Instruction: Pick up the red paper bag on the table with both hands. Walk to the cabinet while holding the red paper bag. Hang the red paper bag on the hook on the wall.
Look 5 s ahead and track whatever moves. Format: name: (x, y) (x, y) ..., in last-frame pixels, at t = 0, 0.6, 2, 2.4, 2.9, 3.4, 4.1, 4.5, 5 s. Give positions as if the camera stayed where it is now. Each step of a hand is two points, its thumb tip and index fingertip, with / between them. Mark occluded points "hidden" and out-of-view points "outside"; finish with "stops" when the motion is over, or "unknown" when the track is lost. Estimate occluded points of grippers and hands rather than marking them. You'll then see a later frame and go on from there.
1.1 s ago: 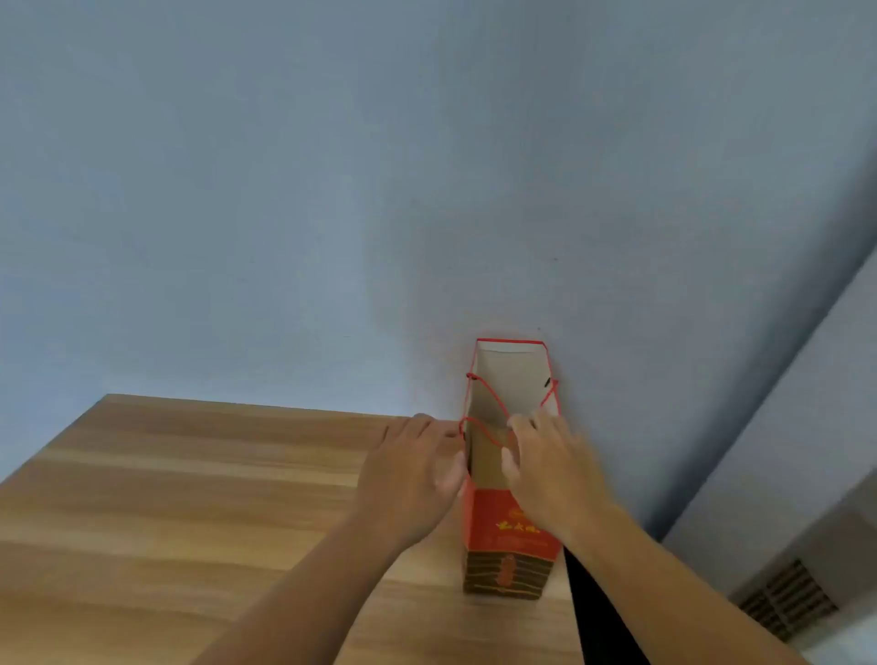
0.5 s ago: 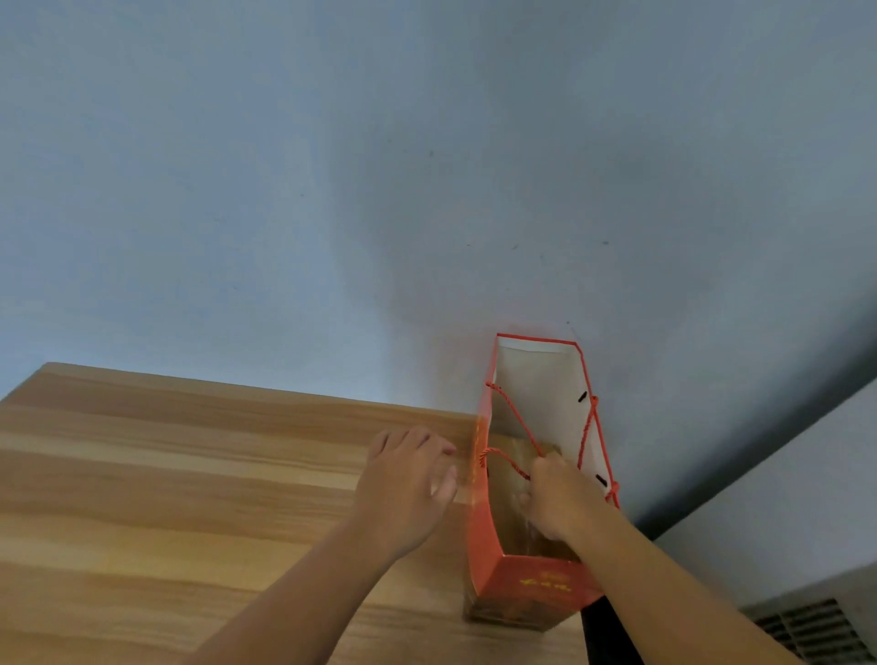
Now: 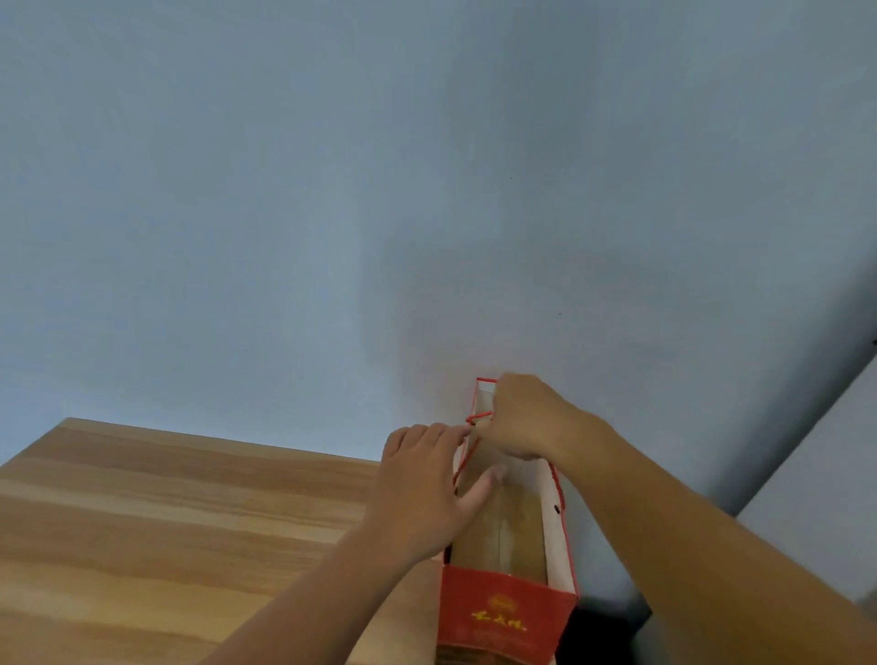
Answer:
red paper gift bag: (507, 555) outside hidden hidden hidden hidden outside outside outside
left hand: (501, 463)/(477, 430) (321, 511)/(332, 495) unknown
right hand: (484, 421)/(502, 429) (355, 514)/(357, 499) unknown

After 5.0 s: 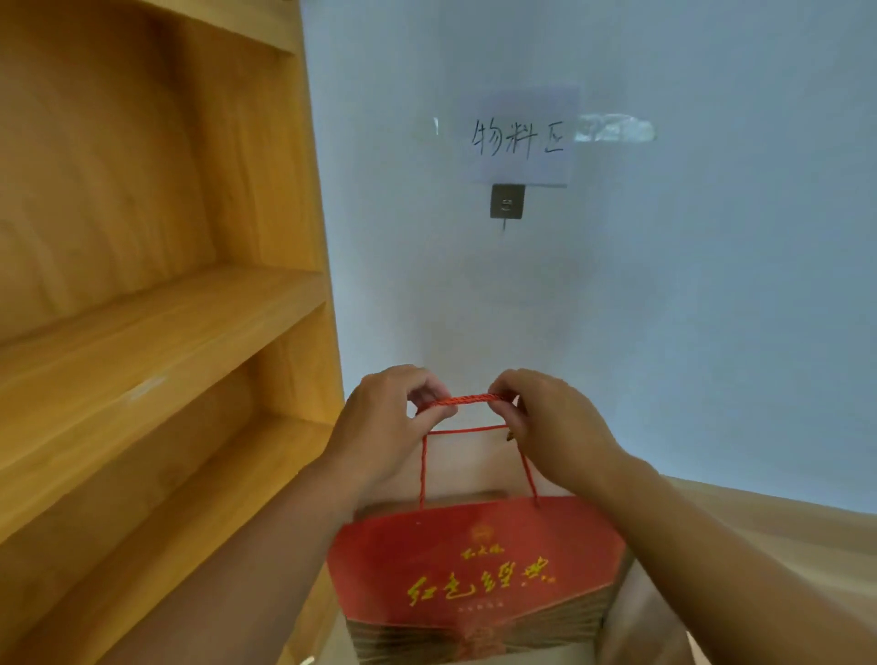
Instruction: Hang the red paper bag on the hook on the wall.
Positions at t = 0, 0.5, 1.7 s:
red paper gift bag: (477, 562) (520, 417) (496, 299)
left hand: (456, 408)/(450, 406) (509, 310)/(502, 307) (497, 223)/(494, 218)
right hand: (495, 397)/(491, 401) (535, 301)/(535, 300) (518, 227)/(516, 227)

